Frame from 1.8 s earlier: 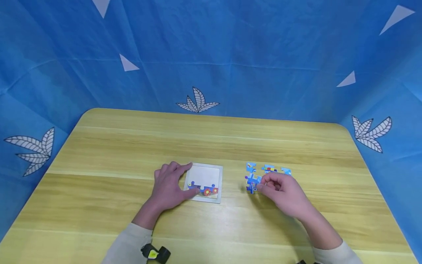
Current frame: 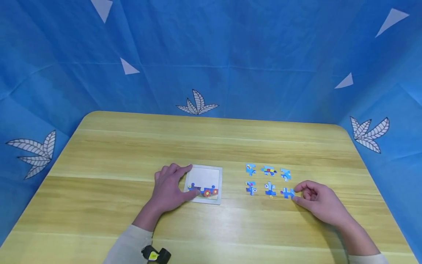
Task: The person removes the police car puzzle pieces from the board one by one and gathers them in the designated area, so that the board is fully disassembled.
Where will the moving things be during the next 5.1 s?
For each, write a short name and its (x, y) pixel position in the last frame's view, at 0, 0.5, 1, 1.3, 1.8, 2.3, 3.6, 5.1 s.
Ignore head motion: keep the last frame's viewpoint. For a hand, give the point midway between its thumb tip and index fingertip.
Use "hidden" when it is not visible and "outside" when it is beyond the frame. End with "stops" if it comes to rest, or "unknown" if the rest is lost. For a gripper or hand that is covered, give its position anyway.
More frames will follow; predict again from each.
right hand: (294, 194) (273, 190) (233, 185) (216, 179) (205, 174) (196, 180) stops

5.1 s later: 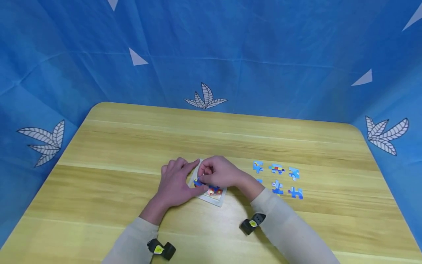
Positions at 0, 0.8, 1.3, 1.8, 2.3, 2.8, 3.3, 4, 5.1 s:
blue and tan corner puzzle piece: (197, 183) (197, 184) (196, 183) (195, 180) (195, 179) (195, 178) (194, 178) (194, 178) (220, 182)
right hand: (201, 178) (201, 178) (202, 177) (203, 175) (200, 176) (200, 176) (200, 176) (200, 176) (225, 180)

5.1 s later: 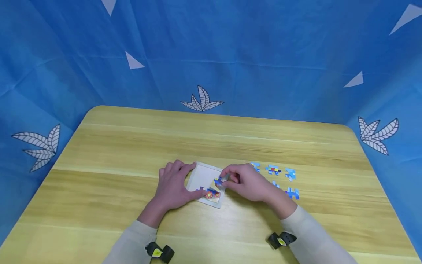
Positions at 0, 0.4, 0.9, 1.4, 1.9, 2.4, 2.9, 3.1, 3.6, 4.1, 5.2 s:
blue and tan corner puzzle piece: (218, 183) (235, 195) (251, 209) (251, 213) (251, 208) (254, 211) stops
right hand: (222, 181) (240, 194) (254, 207) (255, 214) (254, 211) (256, 214) (258, 215) (256, 213) (233, 197) (215, 185) (215, 189)

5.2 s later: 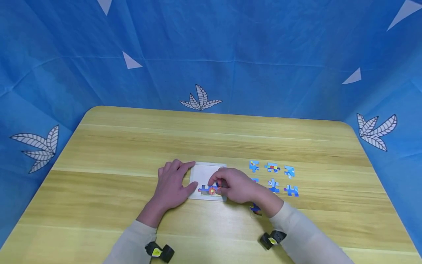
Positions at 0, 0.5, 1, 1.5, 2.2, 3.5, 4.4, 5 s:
edge puzzle piece with red wheel: (207, 190) (207, 189) (208, 190) (207, 190) (206, 192) (220, 190) (266, 204) (275, 209)
right hand: (214, 188) (215, 188) (216, 187) (215, 189) (211, 194) (224, 190) (269, 206) (277, 210)

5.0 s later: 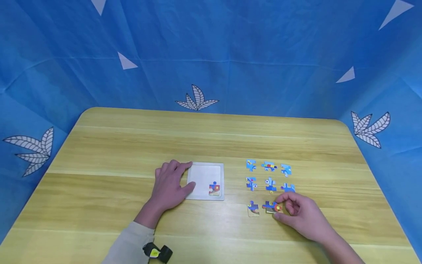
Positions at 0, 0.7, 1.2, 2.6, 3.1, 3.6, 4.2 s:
right hand: (275, 209) (268, 203) (237, 191) (216, 186) (216, 186) (216, 186) (223, 186)

